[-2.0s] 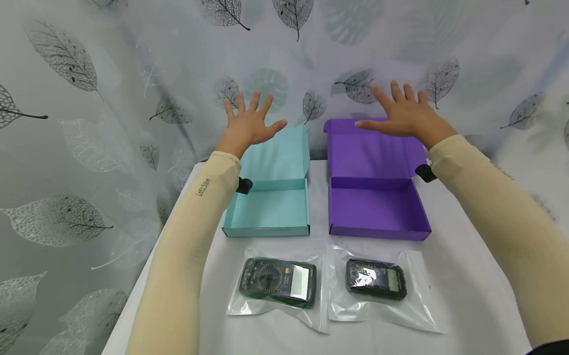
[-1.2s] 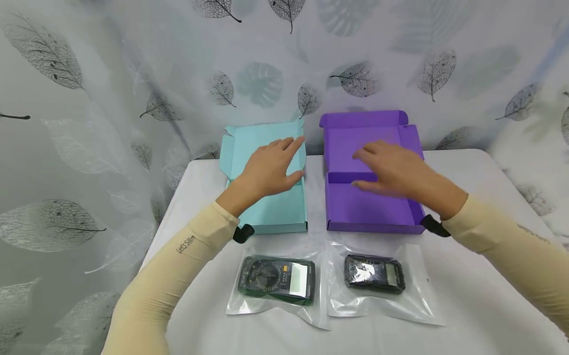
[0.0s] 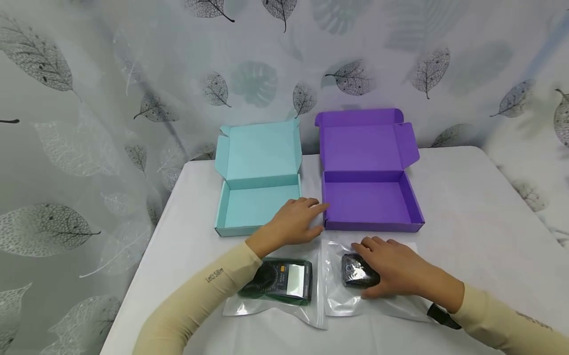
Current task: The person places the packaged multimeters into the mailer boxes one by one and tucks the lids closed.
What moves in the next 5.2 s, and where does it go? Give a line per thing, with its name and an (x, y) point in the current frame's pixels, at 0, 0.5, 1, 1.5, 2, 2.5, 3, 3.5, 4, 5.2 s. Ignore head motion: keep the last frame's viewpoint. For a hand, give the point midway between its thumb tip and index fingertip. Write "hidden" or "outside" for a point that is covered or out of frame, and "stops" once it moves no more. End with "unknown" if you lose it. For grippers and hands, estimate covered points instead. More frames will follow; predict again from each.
small black multimeter in clear bag: (368, 271) (368, 272) (369, 269) (370, 235) (369, 196) (365, 185) (363, 188) (363, 192) (360, 198) (363, 201)
left hand: (329, 216) (330, 218) (330, 218) (329, 217) (327, 218) (326, 217) (326, 217) (327, 216) (327, 215) (330, 201)
right hand: (359, 270) (360, 273) (363, 268) (366, 235) (365, 197) (359, 183) (358, 187) (358, 191) (355, 197) (373, 172)

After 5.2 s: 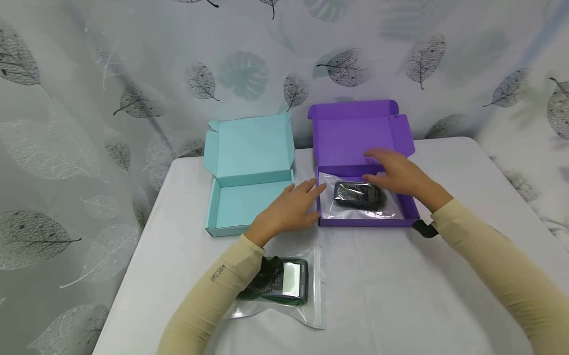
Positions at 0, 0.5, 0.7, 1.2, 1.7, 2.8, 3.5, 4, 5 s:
left hand: (325, 198) (319, 159) (319, 156) (320, 153) (323, 154) stops
right hand: (367, 167) (411, 129) (417, 131) (414, 133) (411, 133) (407, 137) (406, 139) (410, 142) (414, 144)

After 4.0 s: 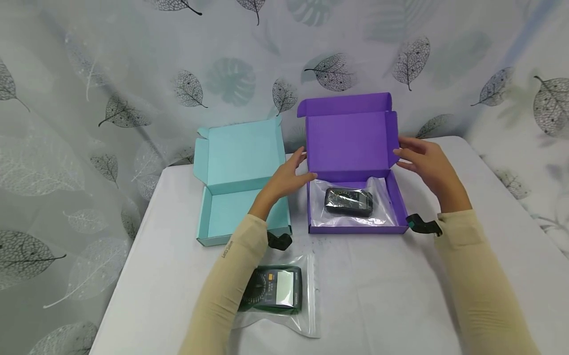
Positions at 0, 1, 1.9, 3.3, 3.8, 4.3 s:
purple mailer box: (351, 174) (351, 175) (351, 175) (353, 183) stops
right hand: (399, 144) (402, 146) (403, 144) (416, 139) stops

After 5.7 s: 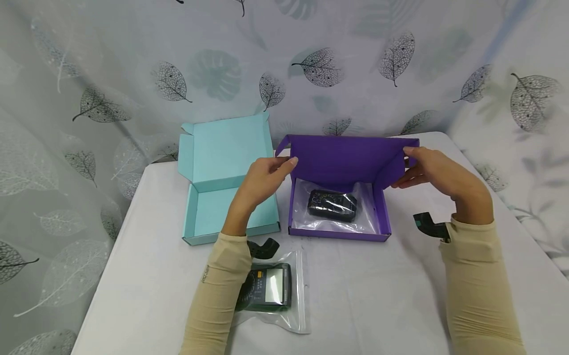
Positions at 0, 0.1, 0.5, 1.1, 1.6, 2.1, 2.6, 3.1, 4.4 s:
left hand: (297, 161) (295, 159) (291, 146) (295, 154) (292, 158) (292, 164) (297, 167) (297, 169) (297, 174)
right hand: (400, 157) (401, 157) (399, 163) (394, 171) (386, 167) (386, 167) (387, 165) (382, 165) (381, 186)

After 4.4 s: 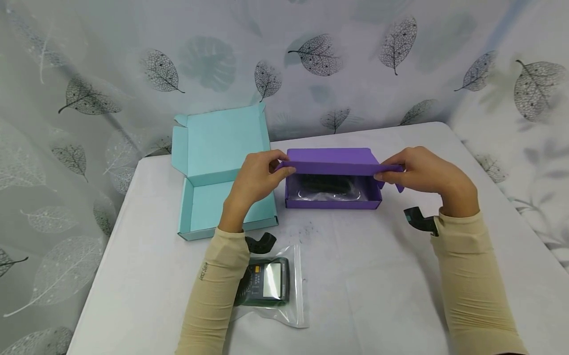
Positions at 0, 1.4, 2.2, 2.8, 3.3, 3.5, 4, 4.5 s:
left hand: (294, 168) (288, 188) (290, 194) (292, 198) (291, 197) (292, 199) (296, 203) (296, 205)
right hand: (380, 179) (373, 191) (373, 192) stops

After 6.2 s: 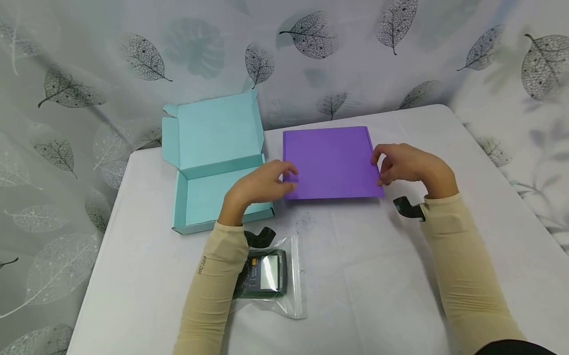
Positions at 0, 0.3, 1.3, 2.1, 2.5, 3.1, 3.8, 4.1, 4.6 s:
left hand: (299, 181) (300, 173) (288, 185) (285, 188) (284, 187) (285, 188) (290, 190) (288, 187) (291, 172)

